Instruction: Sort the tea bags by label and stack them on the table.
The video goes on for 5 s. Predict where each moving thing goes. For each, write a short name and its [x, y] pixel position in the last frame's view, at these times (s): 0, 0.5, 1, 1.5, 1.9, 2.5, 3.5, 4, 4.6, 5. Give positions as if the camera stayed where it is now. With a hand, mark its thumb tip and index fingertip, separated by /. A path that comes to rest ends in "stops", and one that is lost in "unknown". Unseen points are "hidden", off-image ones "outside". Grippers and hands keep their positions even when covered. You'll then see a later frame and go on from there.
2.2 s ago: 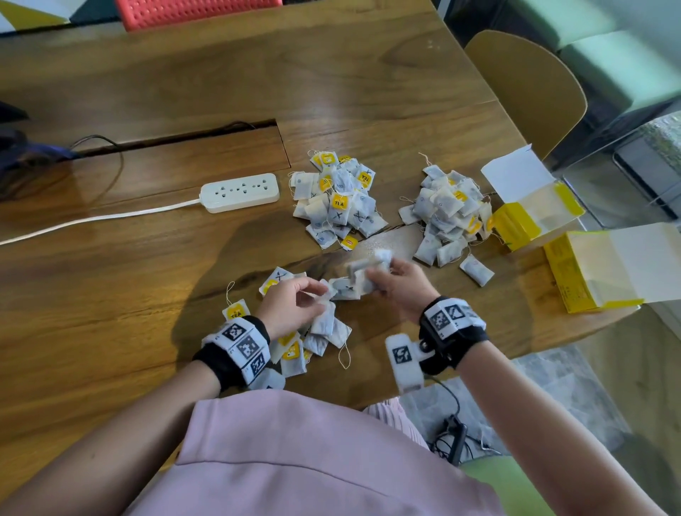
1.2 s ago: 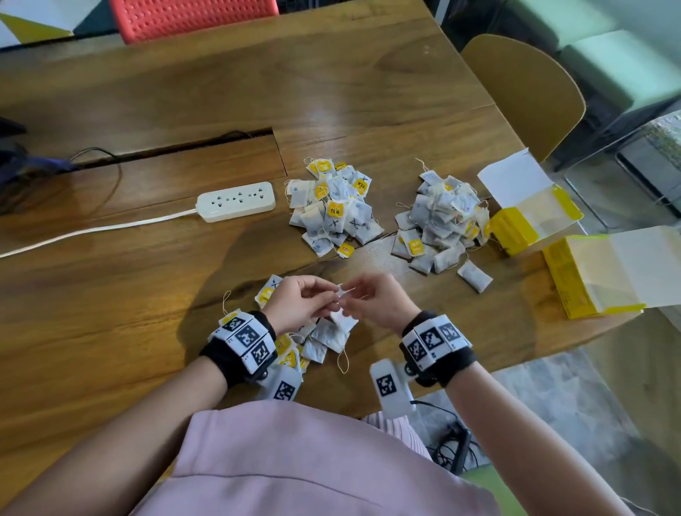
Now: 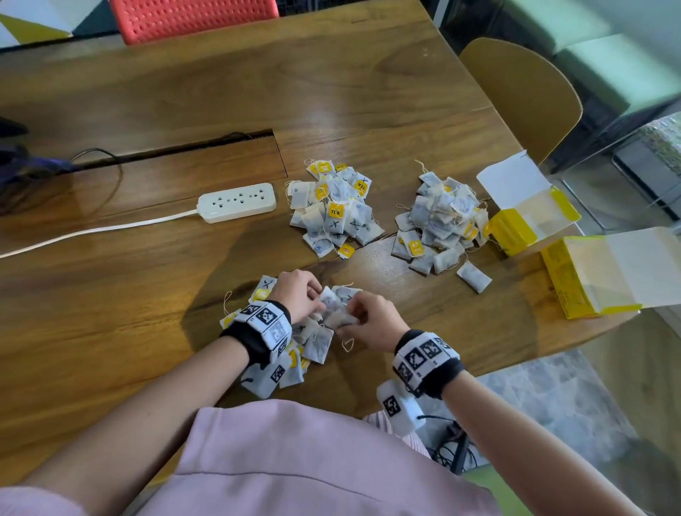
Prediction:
white tea bag: [339, 316] [402, 249] [429, 244] stops
tea bag with yellow tag: [264, 288] [260, 292] [257, 295] [264, 281] [246, 282] [297, 238] [286, 237] stops
pair of X-marked tea bags: hidden hidden hidden hidden hidden hidden [286, 298] [285, 287] [290, 298] [272, 285]
left hand: [327, 307]/[320, 293] [300, 292]/[304, 284] [265, 301]/[261, 286] [260, 284]/[268, 278] [248, 266]/[268, 273] [301, 234]/[292, 219] [275, 272]/[271, 287] [287, 290]/[276, 287] [312, 315]/[281, 306] [277, 284]/[284, 290]
right hand: [339, 332]/[348, 315] [390, 258]/[396, 261] [406, 320]/[410, 310] [399, 324]/[407, 310] [400, 321]/[408, 310] [400, 318]/[407, 308] [400, 316]/[407, 308] [399, 318]/[407, 311] [342, 304]/[334, 288] [345, 303]/[349, 293]

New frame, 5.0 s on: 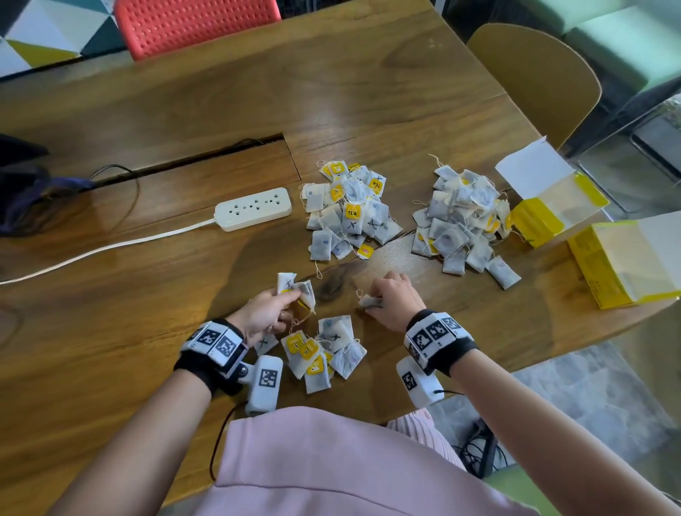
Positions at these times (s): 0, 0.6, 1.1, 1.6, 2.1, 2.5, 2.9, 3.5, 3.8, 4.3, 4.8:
tea bag marked X: [369, 301] [367, 299] [344, 322] [350, 247] [338, 235] [338, 235] [338, 235] hidden hidden hidden hidden
pair of X-marked tea bags: [295, 290] [279, 294] [279, 292] [288, 276] [298, 223] [281, 251] stops
tea bag marked X: hidden hidden hidden [331, 344] [331, 344] [328, 341] [344, 306] [340, 230] stops
X-marked tea bag with yellow tag: [266, 342] [266, 342] [266, 342] [266, 342] [266, 342] [266, 342] [262, 338] [257, 334] [257, 334] [263, 362] [263, 353]
tea bag with yellow tag: hidden hidden hidden hidden hidden hidden [302, 361] [302, 361] [302, 361] [312, 336] [321, 312]
left hand: [299, 289]/[307, 295] [302, 277]/[296, 288] [298, 295]/[299, 304] [296, 283]/[306, 283] [323, 244]/[297, 231] [291, 297]/[292, 280] [303, 288]/[300, 270] [267, 332]/[274, 311] [262, 337]/[269, 318] [266, 326]/[263, 314] [273, 364]/[287, 343]
right hand: [368, 305]/[372, 294] [357, 309]/[360, 295] [339, 333]/[343, 320] [351, 251]/[365, 252] [366, 272]/[368, 258] [328, 348]/[326, 331] [349, 296]/[345, 292] [341, 309]/[336, 300] [314, 370]/[298, 342] [301, 357]/[296, 354] [333, 309]/[327, 311]

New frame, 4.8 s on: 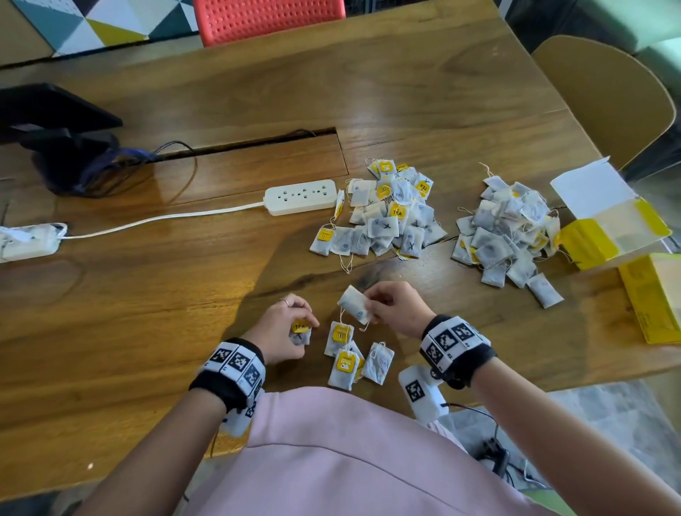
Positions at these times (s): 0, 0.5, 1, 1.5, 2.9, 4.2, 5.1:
X-marked tea bag with yellow tag: [301, 333] [294, 290] [327, 280] [420, 268] [504, 234] hidden hidden
tea bag with yellow tag: [355, 304] [370, 298] [502, 245] hidden hidden hidden hidden
X-marked tea bag with yellow tag: [338, 338] [338, 338] [338, 338] [338, 338] [350, 329] [410, 237] [410, 237]
white tea bag: [378, 363] [378, 363] [378, 363] [378, 363] [378, 363] [386, 345] [413, 303]
small bunch of tea bags: [345, 369] [345, 369] [345, 369] [345, 369] [345, 369] [350, 347] [339, 298]
left hand: [304, 347]/[319, 329] [288, 271]/[310, 284] [318, 275]/[333, 277] [387, 287]/[392, 277] [356, 368]/[365, 330] [357, 354]/[359, 332] [349, 279]/[355, 290]
right hand: [368, 303]/[362, 303] [383, 302]/[379, 298] [500, 252]/[514, 245] [412, 276]/[412, 277] [491, 246]/[499, 234] [392, 324]/[387, 310] [414, 312]/[406, 306]

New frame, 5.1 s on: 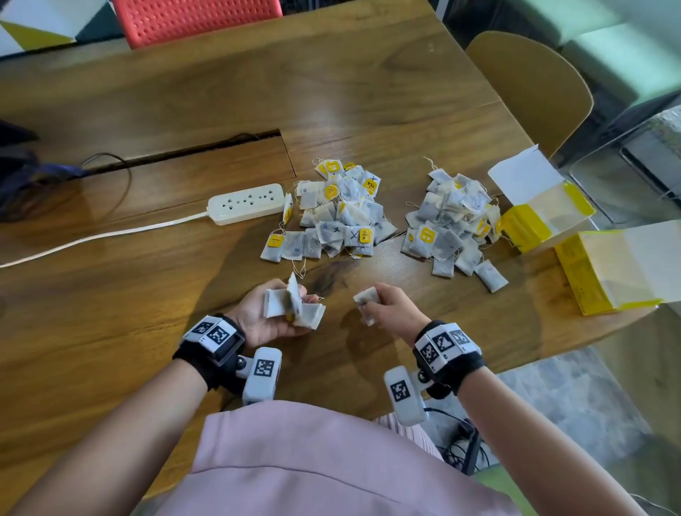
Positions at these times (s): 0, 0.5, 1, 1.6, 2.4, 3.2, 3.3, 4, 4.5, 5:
white tea bag: [367, 302] [370, 300] [402, 253] [431, 242] stops
small bunch of tea bags: [293, 305] [303, 304] [309, 303] [316, 301] [317, 295] [312, 295] [314, 296] [323, 297] [334, 300] [341, 292]
tea bag with yellow tag: hidden hidden hidden hidden [395, 260] [381, 304] [380, 304] [352, 285] [359, 283] [372, 274]
left hand: [299, 286]/[305, 296] [307, 296]/[307, 285] [310, 303]/[321, 282] [322, 293]/[321, 279] [317, 297]/[332, 277] [316, 299]/[325, 275] [317, 299]/[326, 274] [322, 293]/[335, 276] [334, 312]/[332, 291] [331, 294]/[334, 282]
right hand: [368, 311]/[361, 306] [361, 294]/[361, 298] [402, 263]/[412, 252] [337, 298]/[342, 285] [399, 262]/[406, 245] [416, 287]/[401, 277] [397, 292]/[386, 278] [339, 301]/[340, 290] [344, 292]/[347, 288] [353, 284]/[357, 281]

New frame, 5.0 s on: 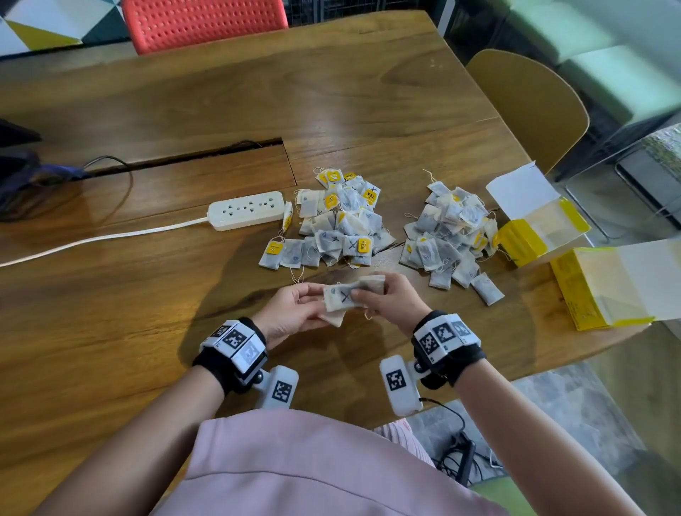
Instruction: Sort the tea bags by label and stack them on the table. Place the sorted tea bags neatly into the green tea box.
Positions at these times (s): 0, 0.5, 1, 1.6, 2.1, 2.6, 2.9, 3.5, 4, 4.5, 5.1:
yellow Lipton green tea box: [542, 228] [542, 228] [542, 228] [556, 216] [559, 169] [492, 240] [457, 249] [440, 239] [419, 308] [403, 309] [411, 319]
small bunch of tea bags: [338, 301] [334, 293] [321, 213] [314, 229] stops
left hand: [329, 303]/[332, 291] [345, 291]/[343, 280] [333, 217]/[320, 203] [335, 293]/[345, 279] [408, 258]/[417, 240] [470, 209]/[446, 194] [456, 216]/[391, 222] [399, 232]/[383, 215] [427, 320]/[391, 262] [352, 286]/[347, 275] [361, 286]/[349, 262]
right hand: [351, 294]/[355, 290] [344, 300]/[367, 249] [385, 294]/[391, 270] [514, 249]/[531, 224] [548, 210]/[544, 207] [495, 258]/[492, 250] [470, 290]/[455, 289] [471, 254]/[473, 235] [435, 299]/[431, 273] [437, 275]/[434, 265] [482, 225]/[480, 207]

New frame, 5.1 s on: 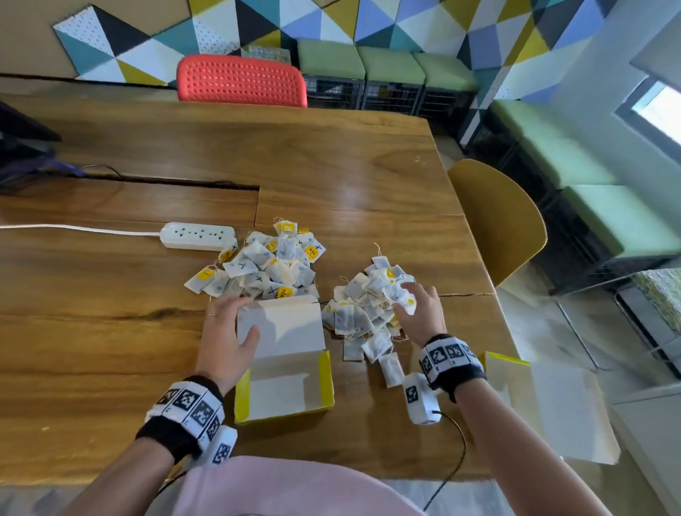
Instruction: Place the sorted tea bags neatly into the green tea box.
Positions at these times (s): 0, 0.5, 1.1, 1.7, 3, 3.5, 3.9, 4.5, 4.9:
stack of tea bags: hidden [382, 290] [380, 296] [353, 312] [346, 312] [336, 304] [328, 303] [322, 303] [319, 314]
left hand: [254, 327]/[250, 302] [298, 346]/[309, 330] [387, 305]/[381, 283] [359, 308]/[366, 314] [350, 298]/[353, 297] [345, 285]/[355, 287] [320, 279]/[329, 277] [319, 280]/[322, 273] [314, 275]/[325, 287]
right hand: [396, 303]/[401, 286] [384, 300]/[392, 287] [382, 317]/[388, 310] [376, 296]/[381, 289] [371, 285]/[368, 287] [345, 318]/[344, 318] [345, 305]/[348, 307] [344, 304]/[343, 308] [395, 278]/[394, 271]

